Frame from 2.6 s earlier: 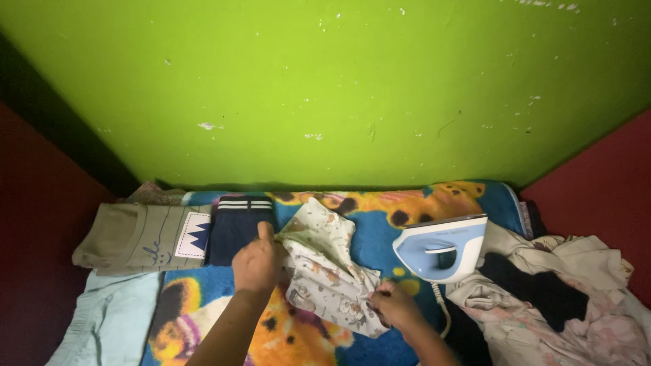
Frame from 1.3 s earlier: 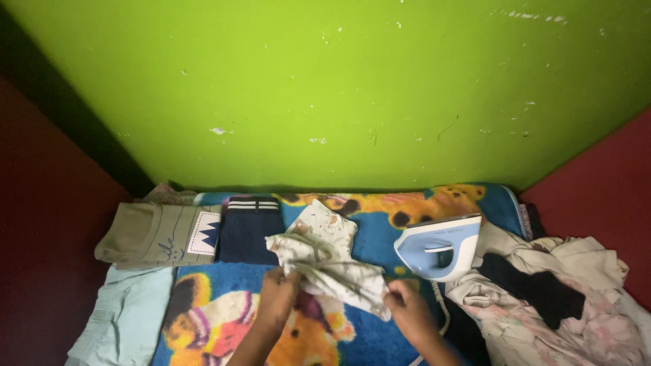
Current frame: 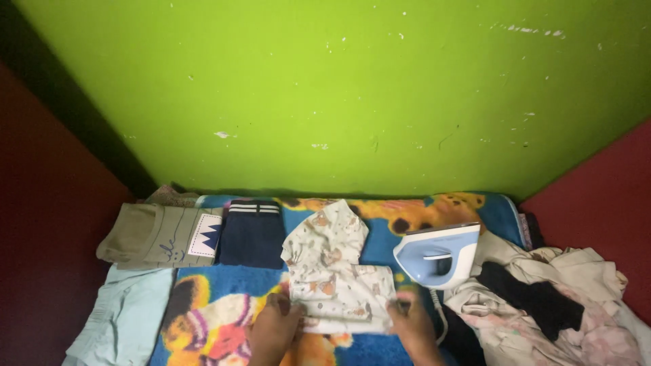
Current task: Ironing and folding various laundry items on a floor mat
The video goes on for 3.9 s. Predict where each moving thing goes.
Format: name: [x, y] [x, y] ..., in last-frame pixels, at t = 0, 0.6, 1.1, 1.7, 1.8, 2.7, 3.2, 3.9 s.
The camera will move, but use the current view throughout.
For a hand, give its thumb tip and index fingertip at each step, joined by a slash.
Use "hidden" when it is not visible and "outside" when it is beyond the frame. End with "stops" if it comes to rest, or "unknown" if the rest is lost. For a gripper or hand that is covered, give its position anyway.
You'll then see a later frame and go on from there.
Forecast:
blue and white iron: [439, 257] [439, 257] [439, 257] [430, 240] [421, 231] [345, 312] [341, 280] [321, 259]
left hand: [303, 307]/[288, 307] [310, 313]/[286, 287] [340, 338]/[317, 292] [318, 307]/[305, 270] [315, 305]/[301, 267] [302, 306]/[298, 271] [297, 303]/[294, 264] [294, 297]/[289, 267]
right hand: [390, 304]/[396, 294] [388, 306]/[401, 299] [375, 305]/[399, 278] [431, 260]/[443, 261] [426, 249]/[436, 244] [337, 299]/[354, 279] [341, 272]/[350, 247] [318, 250]/[326, 222]

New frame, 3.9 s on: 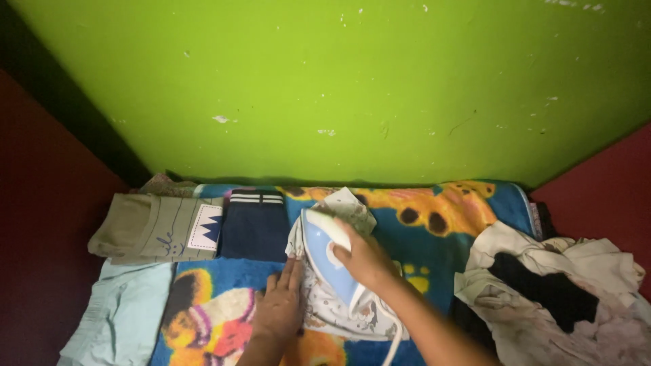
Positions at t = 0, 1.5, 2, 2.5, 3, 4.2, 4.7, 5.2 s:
white animal-print baby garment: [323, 295] [323, 295] [323, 295] [361, 283] [350, 275] [316, 264] [326, 260] [331, 263]
blue and white iron: [334, 256] [438, 208] [465, 256] stops
left hand: [302, 294]/[296, 262] [295, 302]/[306, 269] [301, 319]/[317, 277] [312, 311]/[316, 281] [305, 312]/[305, 290] [305, 294]/[281, 263] [316, 308]/[315, 270] [312, 272]/[297, 253]
right hand: [330, 247]/[338, 217] [441, 223]/[453, 213] [447, 278]/[469, 274] [385, 343]/[394, 309] [404, 298]/[404, 295] [329, 265]/[324, 240] [328, 292]/[329, 259] [358, 269]/[388, 273]

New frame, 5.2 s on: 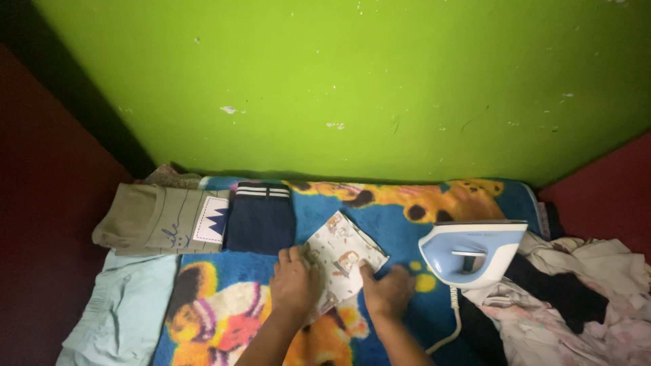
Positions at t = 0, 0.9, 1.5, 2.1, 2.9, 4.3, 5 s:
white animal-print baby garment: [340, 258] [361, 232] [349, 280] [343, 281] [347, 275] [141, 288] [147, 282]
left hand: [316, 268]/[301, 249] [332, 233]/[328, 236] [323, 276]/[315, 277] [334, 304]/[328, 269] [333, 276]/[340, 288] [111, 295]/[83, 280] [152, 295]/[120, 269]
right hand: [362, 266]/[392, 270] [395, 230]/[387, 223] [374, 267]/[385, 264] [349, 292]/[353, 261] [342, 306]/[343, 271] [157, 310]/[160, 265] [179, 307]/[169, 277]

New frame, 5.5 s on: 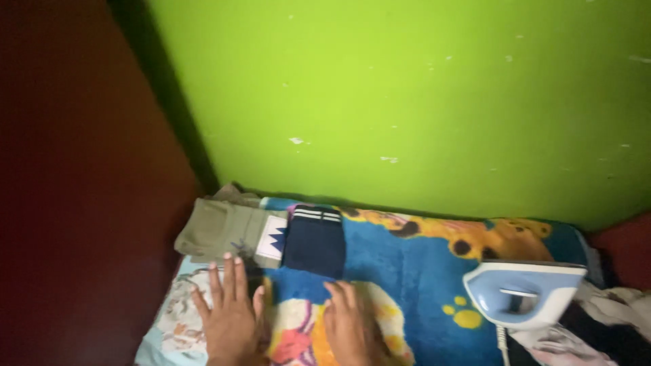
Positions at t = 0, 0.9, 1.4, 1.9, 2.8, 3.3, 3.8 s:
blue and white iron: [524, 293] [524, 278] [541, 273] [554, 279] stops
white tank top: hidden hidden hidden [551, 333] [559, 344] [530, 340] [498, 318]
pale pink floral garment: [554, 348] [554, 348] [554, 348] [554, 348] outside outside outside
left hand: [260, 290]/[235, 259] [410, 304]/[395, 266] [425, 308]/[410, 272] [445, 316]/[434, 276] [464, 326]/[451, 284] [474, 340]/[464, 293] [472, 360]/[474, 307]
right hand: [330, 304]/[329, 284] [526, 301]/[532, 312] [537, 301]/[554, 297] [592, 364]/[602, 356] outside/[599, 365] [551, 362]/[557, 355] [514, 332]/[519, 323]

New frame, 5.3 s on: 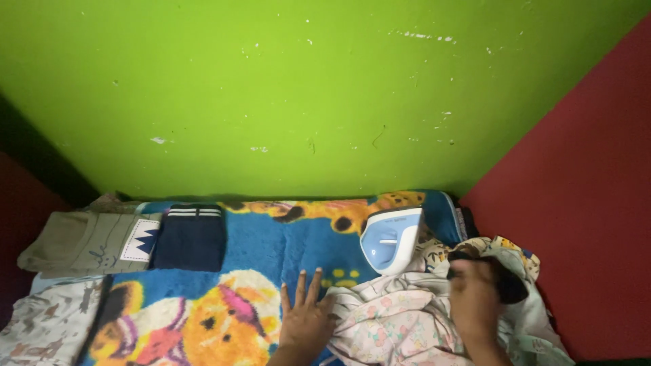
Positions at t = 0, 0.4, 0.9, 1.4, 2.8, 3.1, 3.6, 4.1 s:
white tank top: [344, 296] [333, 300] [304, 278] [271, 286] [276, 291] [240, 293] [272, 277] [311, 259]
pale pink floral garment: [399, 323] [379, 328] [364, 325] [365, 311] [322, 282] stops
black sock: [495, 277] [428, 270] stops
left hand: [333, 322]/[333, 295] [304, 303]/[298, 295] [212, 266]/[204, 261] [191, 306]/[163, 284] [275, 299]/[268, 284] [281, 258]/[284, 260] [246, 238]/[267, 239] [299, 234]/[325, 235]
right hand: [458, 278]/[456, 265] [378, 307]/[385, 289] [375, 340]/[375, 319] [370, 312]/[374, 301] [327, 261]/[334, 259] [300, 259]/[299, 259] [302, 278]/[300, 276] [303, 240]/[295, 239]

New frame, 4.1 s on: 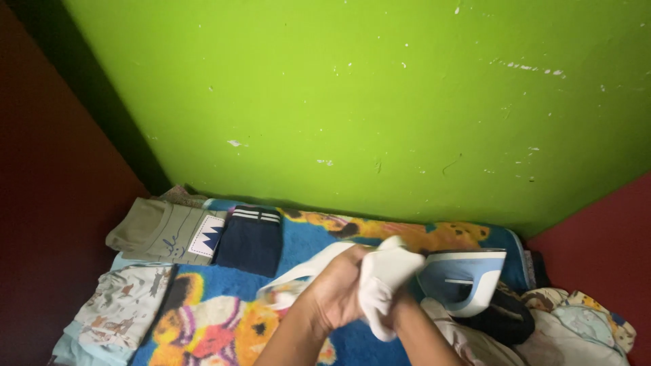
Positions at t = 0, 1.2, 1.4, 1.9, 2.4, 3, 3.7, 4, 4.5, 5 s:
white tank top: [378, 280] [322, 263] [335, 269] [327, 265] [314, 276] [332, 265] [326, 268] [323, 263] [345, 248] [312, 233]
left hand: [374, 254]/[402, 260] [241, 253]/[253, 249] [292, 285]/[308, 304] [287, 282]/[303, 276] [272, 250]/[301, 251] [298, 234]/[334, 242] [271, 240]/[273, 228] [305, 245]/[309, 230] [267, 254]/[256, 247] [232, 211]/[243, 202]
right hand: [368, 257]/[359, 254] [410, 220]/[398, 234] [388, 223]/[373, 230] [385, 226]/[373, 234] [387, 258]/[394, 249] [356, 249]/[338, 247] [367, 255]/[365, 249] [329, 255]/[331, 253] [408, 212]/[406, 206] [402, 214]/[394, 202]

